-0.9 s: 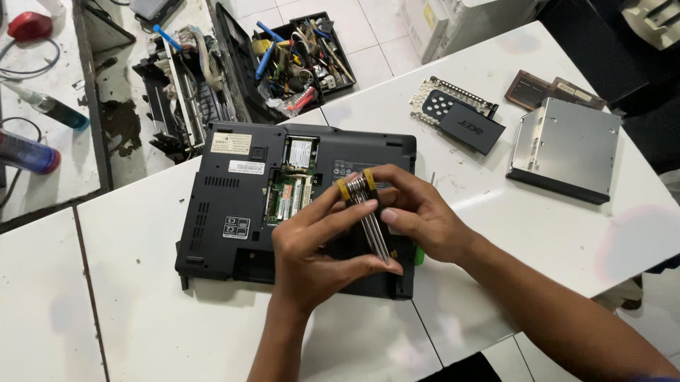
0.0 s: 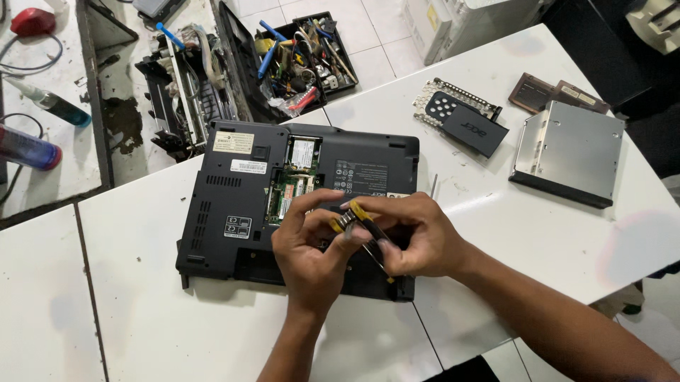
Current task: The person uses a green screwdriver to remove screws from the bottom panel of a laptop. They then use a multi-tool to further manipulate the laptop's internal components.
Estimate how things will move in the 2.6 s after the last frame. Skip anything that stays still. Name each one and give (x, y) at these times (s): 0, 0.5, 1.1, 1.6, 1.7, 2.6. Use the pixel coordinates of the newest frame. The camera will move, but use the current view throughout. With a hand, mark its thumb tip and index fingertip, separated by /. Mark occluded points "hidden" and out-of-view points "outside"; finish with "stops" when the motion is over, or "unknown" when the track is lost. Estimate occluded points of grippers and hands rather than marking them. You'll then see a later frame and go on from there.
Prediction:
yellow folding multi-tool with metal shafts: (365, 236) (368, 250) (343, 253) (328, 249) (331, 252) (366, 261)
left hand: (368, 227)/(340, 198) (355, 235)/(358, 206) (294, 183)/(330, 187) (287, 187)/(316, 186) (302, 192)/(331, 194) (349, 213)/(375, 224)
right hand: (382, 239)/(350, 202) (376, 261)/(353, 224) (379, 262)/(343, 205) (355, 280)/(333, 244) (347, 283)/(331, 250) (371, 300)/(368, 273)

